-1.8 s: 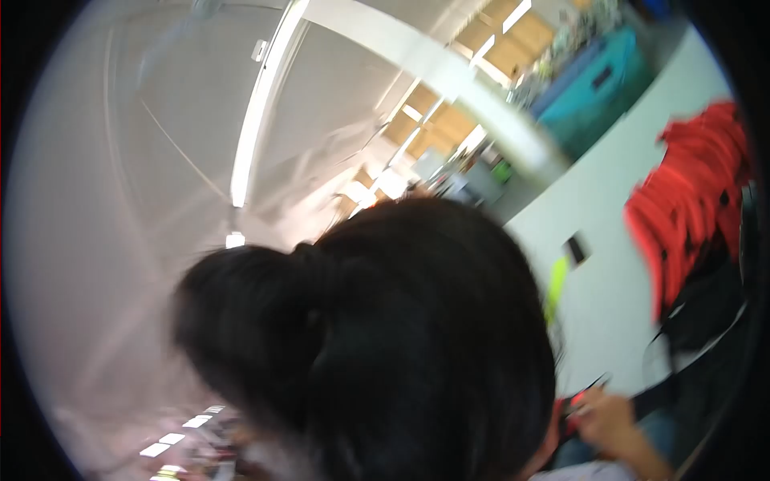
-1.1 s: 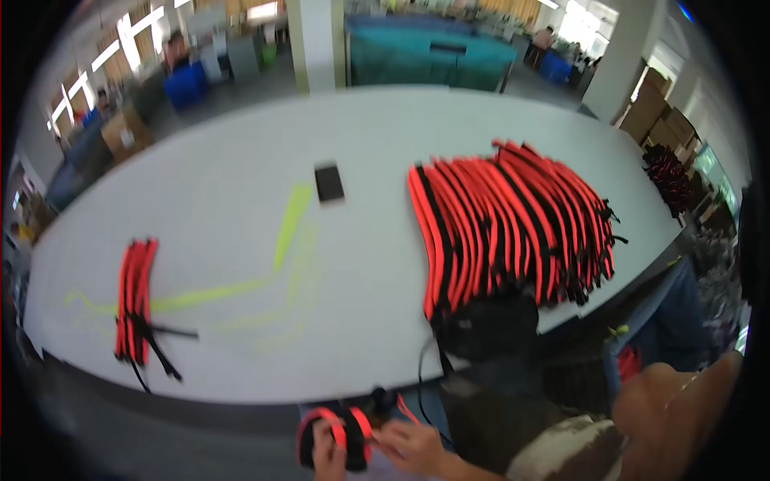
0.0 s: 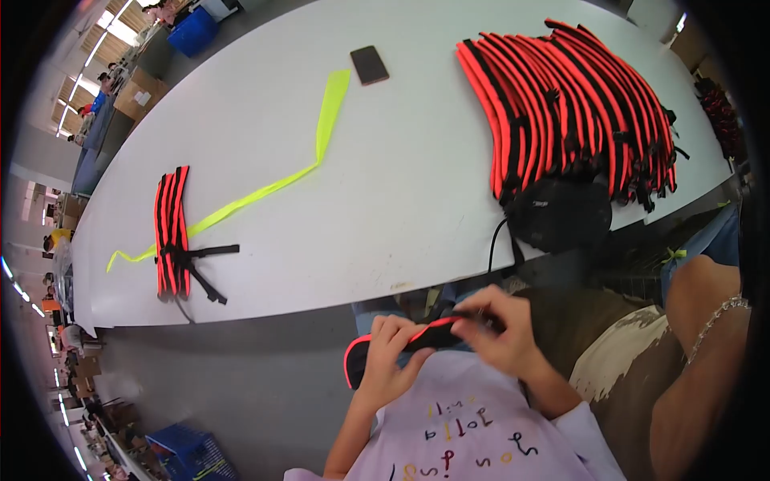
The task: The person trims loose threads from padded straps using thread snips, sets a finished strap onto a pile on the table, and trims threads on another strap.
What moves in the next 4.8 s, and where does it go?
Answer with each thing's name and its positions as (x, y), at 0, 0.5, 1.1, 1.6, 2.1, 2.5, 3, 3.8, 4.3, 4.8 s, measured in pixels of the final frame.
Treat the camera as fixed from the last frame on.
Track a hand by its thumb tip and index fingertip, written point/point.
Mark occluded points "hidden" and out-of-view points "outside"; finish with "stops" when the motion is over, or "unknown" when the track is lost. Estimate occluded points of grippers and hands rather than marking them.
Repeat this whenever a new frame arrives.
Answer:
black and red padded strap: (415, 338) (405, 349) (382, 357) (376, 363) (378, 368) (408, 352) (403, 363) (397, 359) (396, 352) (406, 354)
black thread snips: (479, 317) (471, 288) (470, 329) (452, 347) (450, 335) (456, 320) (455, 298) (459, 314) (454, 333) (471, 315)
left hand: (431, 351)/(426, 330) (433, 356)/(425, 339) (420, 347)/(409, 345) (417, 355)/(406, 352) (413, 361)/(402, 357) (428, 352)/(420, 338) (435, 358)/(423, 350) (424, 355)/(412, 350) (417, 355)/(413, 344) (427, 355)/(417, 348)
right hand: (451, 326)/(463, 312) (444, 294)/(455, 307) (458, 336)/(470, 321) (444, 357)/(455, 342) (432, 339)/(438, 316) (437, 323)/(443, 301) (437, 309)/(434, 304) (440, 319)/(449, 306) (448, 342)/(459, 328) (452, 319)/(456, 297)

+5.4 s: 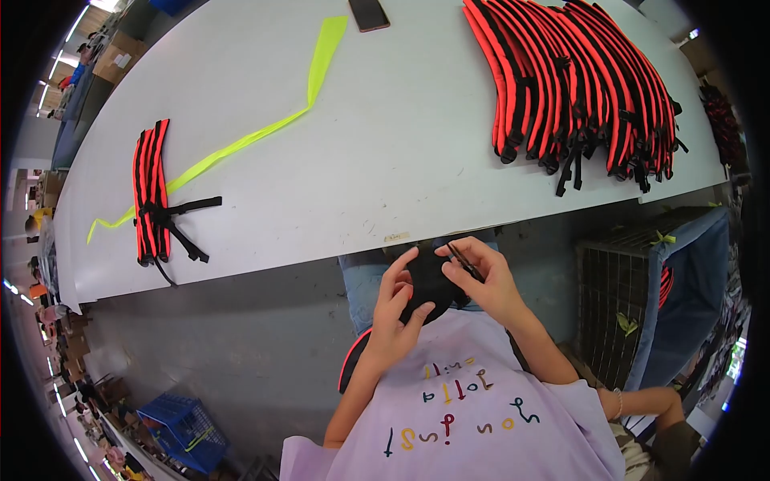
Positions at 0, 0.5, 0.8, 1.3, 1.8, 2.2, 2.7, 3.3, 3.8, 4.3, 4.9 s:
black and red padded strap: (411, 310) (423, 304) (428, 306) (421, 302) (422, 301) (421, 299) (433, 293) (422, 301) (423, 302) (424, 301) (429, 293)
black thread snips: (464, 263) (474, 236) (443, 238) (469, 286) (478, 283) (481, 274) (479, 246) (474, 274) (465, 290) (461, 291) (486, 272)
left hand: (431, 305)/(420, 296) (428, 312)/(421, 295) (431, 313)/(421, 298) (432, 300)/(423, 280) (430, 302)/(421, 284) (429, 300)/(418, 287) (424, 307)/(418, 294) stops
right hand: (445, 267)/(441, 252) (452, 246)/(446, 237) (435, 249)/(425, 251) (462, 294)/(474, 274) (468, 290)/(477, 278) (472, 280)/(479, 267) (454, 250)/(455, 235) (463, 282)/(471, 266) (460, 296)/(470, 283) (456, 297)/(466, 284) (465, 278)/(472, 252)

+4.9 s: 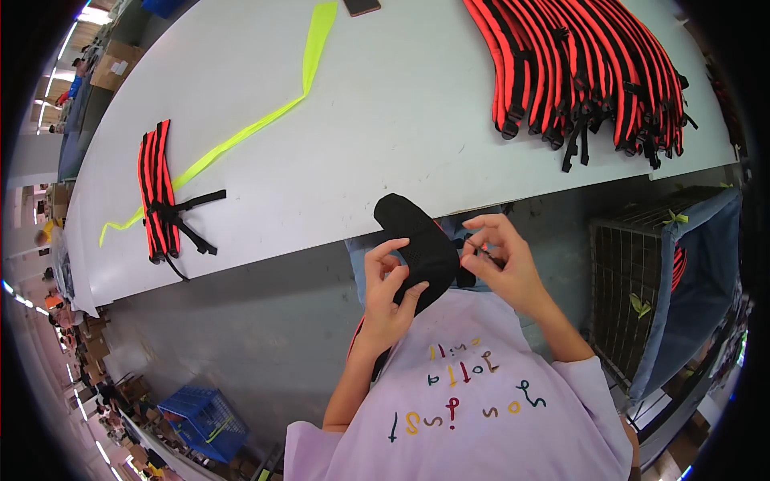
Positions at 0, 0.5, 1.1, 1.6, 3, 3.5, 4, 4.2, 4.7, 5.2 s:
black and red padded strap: (427, 274) (439, 236) (427, 247) (430, 253) (422, 167) (417, 162) (393, 167) (386, 189) (395, 171) (396, 168)
black thread snips: (484, 251) (487, 199) (472, 231) (468, 254) (478, 170) (479, 158) (445, 167) (435, 180) (445, 164) (447, 157)
left hand: (425, 282)/(410, 278) (421, 281)/(413, 270) (423, 271)/(405, 267) (430, 276)/(413, 270) (409, 205)/(396, 202) (413, 195)/(397, 193) (385, 207)/(367, 208) (386, 222)/(372, 216) (380, 232)/(374, 212) (384, 225)/(377, 212)
right hand: (462, 258)/(469, 231) (457, 207)/(464, 176) (459, 238)/(468, 225) (462, 262)/(473, 250) (446, 184)/(447, 141) (440, 170)/(442, 126) (416, 178)/(419, 147) (405, 191)/(404, 164) (411, 173)/(410, 152) (414, 169)/(412, 149)

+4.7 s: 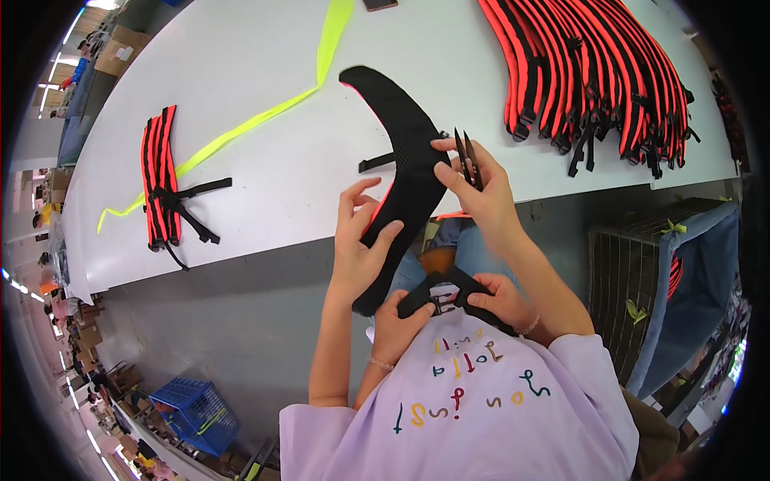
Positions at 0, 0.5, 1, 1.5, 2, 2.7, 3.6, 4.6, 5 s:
black and red padded strap: (417, 165) (419, 162) (426, 159) (411, 191) (423, 216) (417, 265) stops
black thread snips: (468, 161) (471, 155) (477, 154) (459, 178) (456, 196) (457, 269) (450, 266) (458, 271) (466, 267)
left hand: (397, 225)/(392, 205) (403, 218)/(395, 205) (409, 214)/(402, 202) (399, 240)/(397, 225) (412, 266)/(405, 251) (416, 280)/(410, 266) (423, 280)/(413, 271) (423, 283)/(414, 275) (426, 284)/(418, 277)
right hand: (436, 167)/(434, 148) (439, 164)/(437, 144) (444, 164)/(444, 144) (428, 190)/(429, 168) (434, 206)/(431, 194) (453, 277)/(461, 260) (446, 274)/(453, 260) (452, 283)/(460, 261) (456, 273)/(463, 260)

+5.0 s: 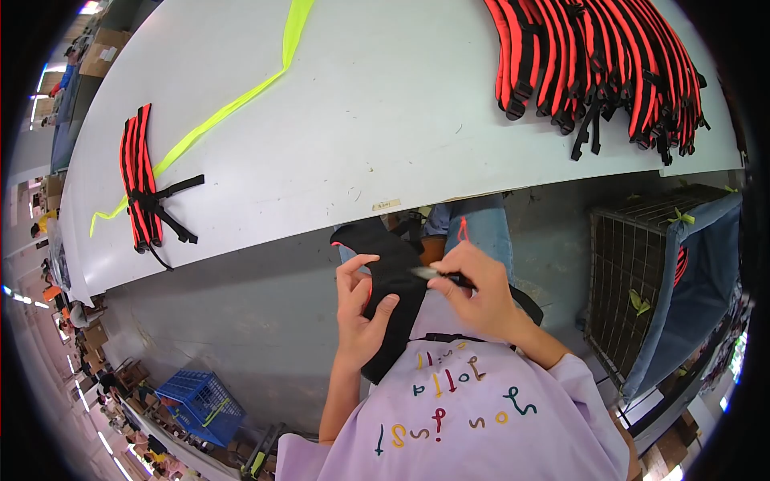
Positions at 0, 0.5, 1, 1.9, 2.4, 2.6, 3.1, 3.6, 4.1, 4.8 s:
black and red padded strap: (395, 272) (400, 262) (391, 289) (405, 291) (404, 289) (404, 290) (397, 275) (385, 306) (387, 291) (384, 288)
black thread snips: (444, 275) (441, 249) (428, 265) (449, 284) (446, 285) (441, 287) (433, 271) (400, 275) (422, 290) (422, 285)
left hand: (397, 294)/(389, 284) (389, 321)/(385, 301) (393, 319)/(387, 301) (405, 309)/(402, 290) (405, 310)/(401, 290) (407, 310)/(402, 290) (406, 315)/(397, 289) (393, 330)/(384, 310) (393, 312)/(388, 292) (392, 309)/(386, 287)
right hand: (431, 283)/(440, 267) (411, 263)/(413, 243) (408, 270)/(413, 270) (441, 294)/(451, 281) (441, 294)/(451, 280) (437, 297)/(448, 281) (412, 282)/(413, 263) (385, 282)/(399, 299) (418, 302)/(427, 283) (417, 291)/(423, 277)

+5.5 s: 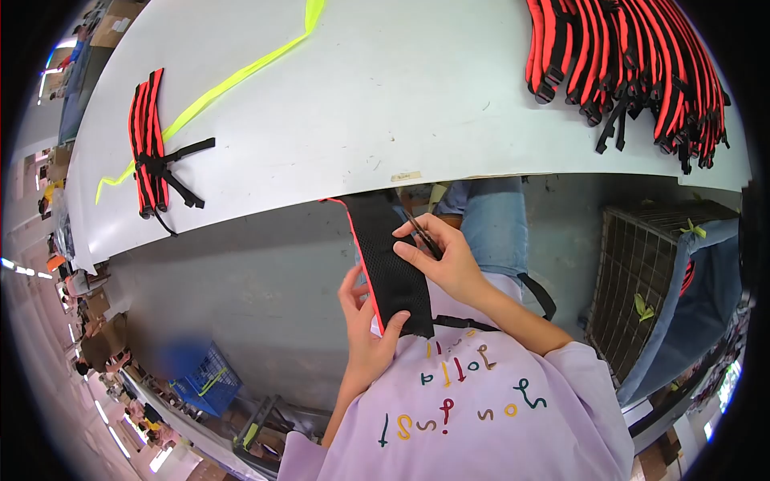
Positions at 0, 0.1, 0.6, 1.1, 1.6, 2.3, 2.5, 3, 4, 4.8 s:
black and red padded strap: (381, 240) (380, 243) (383, 263) (386, 261) (386, 259) (384, 259) (384, 258) (374, 259) (349, 255) (353, 253)
black thread snips: (422, 236) (425, 248) (439, 275) (431, 272) (435, 272) (428, 274) (441, 265) (446, 225) (407, 276) (404, 276)
left hand: (407, 309)/(396, 284) (408, 310)/(399, 285) (400, 289)/(394, 275) (403, 286)/(396, 274) (402, 285)/(395, 272) (401, 287)/(395, 273) (400, 287)/(393, 271) (395, 295)/(389, 276) (380, 308)/(371, 277) (384, 306)/(373, 274)
right hand: (397, 247)/(401, 241) (396, 254)/(403, 254) (433, 285)/(443, 268) (428, 282)/(441, 270) (433, 282)/(443, 268) (423, 285)/(437, 270) (430, 272)/(441, 263) (415, 236)/(431, 225) (401, 291)/(411, 269) (402, 289)/(413, 270)

